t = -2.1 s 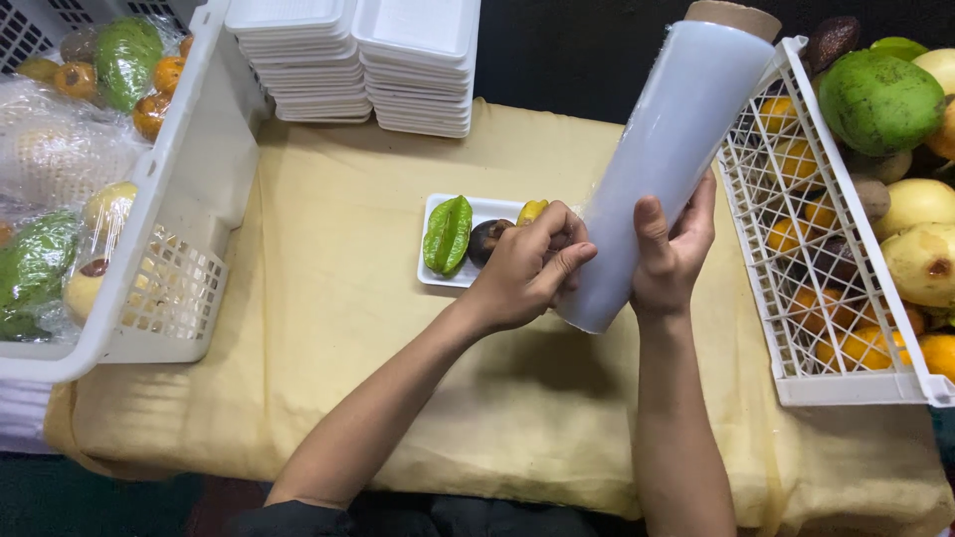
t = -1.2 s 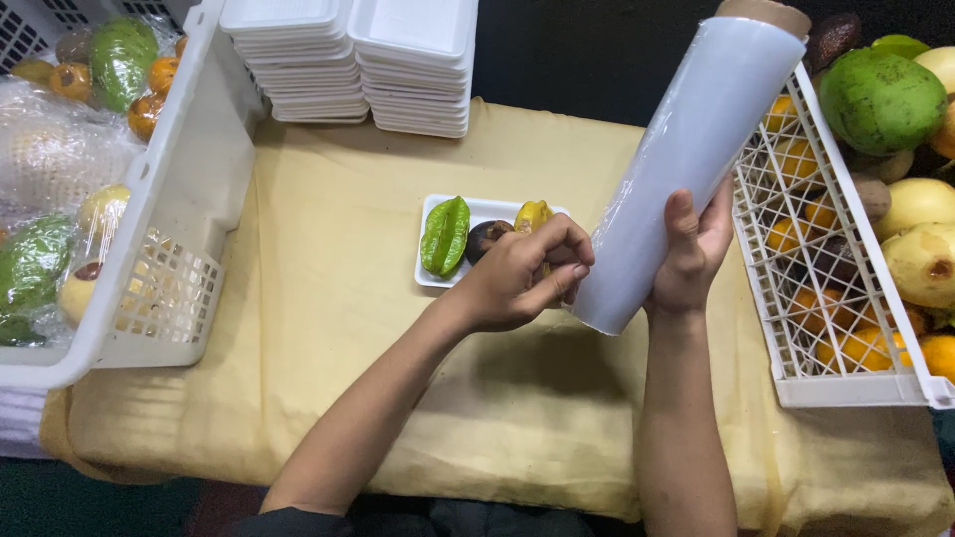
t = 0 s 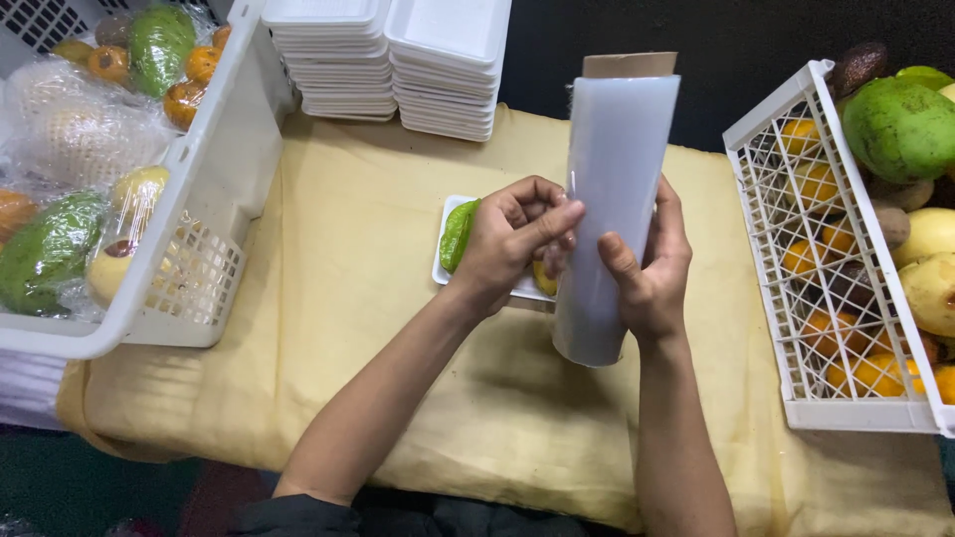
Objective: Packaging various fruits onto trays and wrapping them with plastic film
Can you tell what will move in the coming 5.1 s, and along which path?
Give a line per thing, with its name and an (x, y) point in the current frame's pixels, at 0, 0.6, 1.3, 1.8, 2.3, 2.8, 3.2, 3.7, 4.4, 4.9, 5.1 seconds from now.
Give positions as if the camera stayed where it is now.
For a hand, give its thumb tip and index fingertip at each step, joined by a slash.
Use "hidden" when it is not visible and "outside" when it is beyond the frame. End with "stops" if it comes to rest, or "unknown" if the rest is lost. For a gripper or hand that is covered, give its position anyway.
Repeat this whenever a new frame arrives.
roll of plastic film: (612, 209) (590, 214) (628, 217) (636, 199) (640, 213) (646, 211) (648, 231) (669, 246) (659, 254) (656, 259) (653, 261)
left hand: (575, 208)/(566, 220) (550, 191)/(537, 210) (575, 215)/(566, 222) (539, 184)/(535, 193) (508, 167)/(502, 176) (464, 168)/(464, 172) (433, 160)/(436, 162) (419, 173)/(423, 171) (399, 178)/(401, 176) (389, 180)/(394, 178) (378, 179)/(386, 179)
right hand: (605, 234)/(646, 162) (586, 237)/(623, 168) (632, 235)/(651, 158) (642, 226)/(702, 143) (642, 230)/(700, 145) (640, 228)/(698, 149) (641, 240)/(702, 168) (655, 263)/(725, 184) (648, 245)/(694, 200) (662, 248)/(683, 212) (652, 252)/(674, 213)

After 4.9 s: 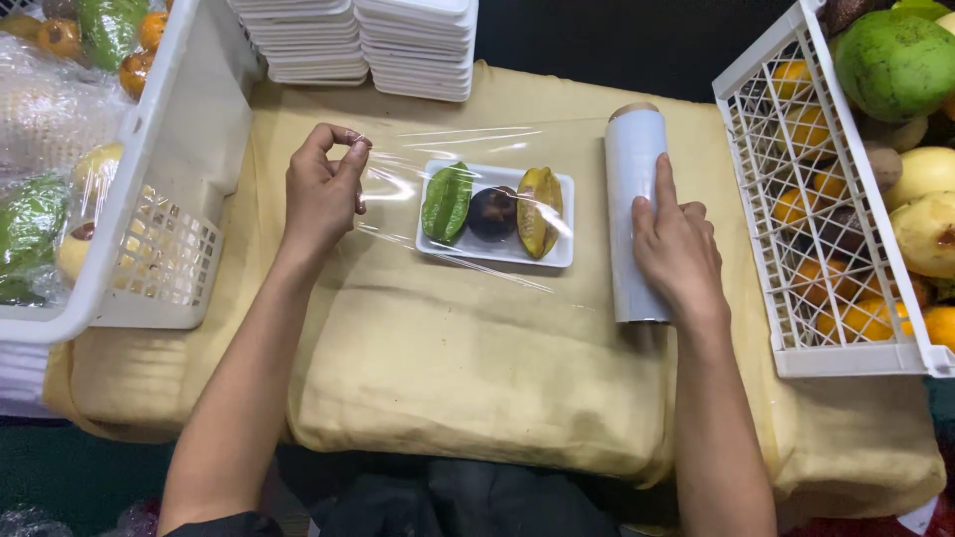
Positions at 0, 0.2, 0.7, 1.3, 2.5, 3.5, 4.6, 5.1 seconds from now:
roll of plastic film: (639, 213) (635, 216) (649, 213) (652, 217) (637, 210) (637, 210) (574, 211) (518, 226)
white foam tray with starfruits and dark fruit: (494, 213) (494, 213) (494, 213) (494, 213) (493, 212) (513, 191) (581, 156) (572, 163)
left hand: (356, 144)/(362, 142) (345, 143)/(354, 143) (342, 162)/(347, 163) (366, 189)/(384, 183) (478, 205)/(431, 168) (488, 169)/(463, 146) (509, 141)/(508, 143) (496, 162)/(506, 158)
right hand: (643, 200)/(664, 162) (633, 205)/(655, 164) (642, 203)/(649, 169) (636, 207)/(636, 175) (569, 211)/(586, 185) (605, 212)/(616, 169) (620, 201)/(625, 179) (721, 154)/(590, 142)

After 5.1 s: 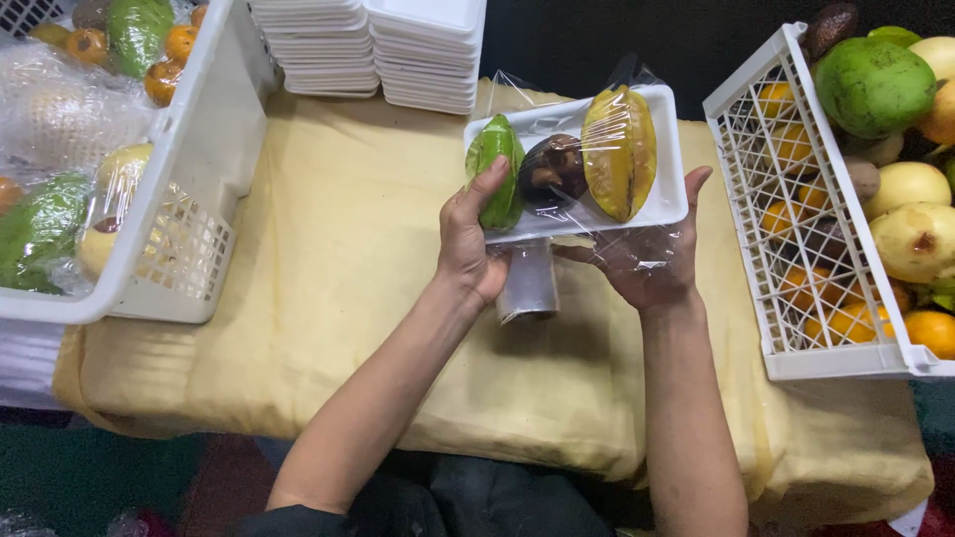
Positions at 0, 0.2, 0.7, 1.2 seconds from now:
white foam tray with starfruits and dark fruit: (575, 164) (578, 173) stops
left hand: (505, 162)/(513, 160) (509, 168)/(521, 168) (518, 181)/(532, 177) (458, 173)/(534, 169)
right hand: (709, 156)/(591, 146) (697, 161)/(605, 145) (656, 165)/(649, 116) (649, 168)/(663, 126)

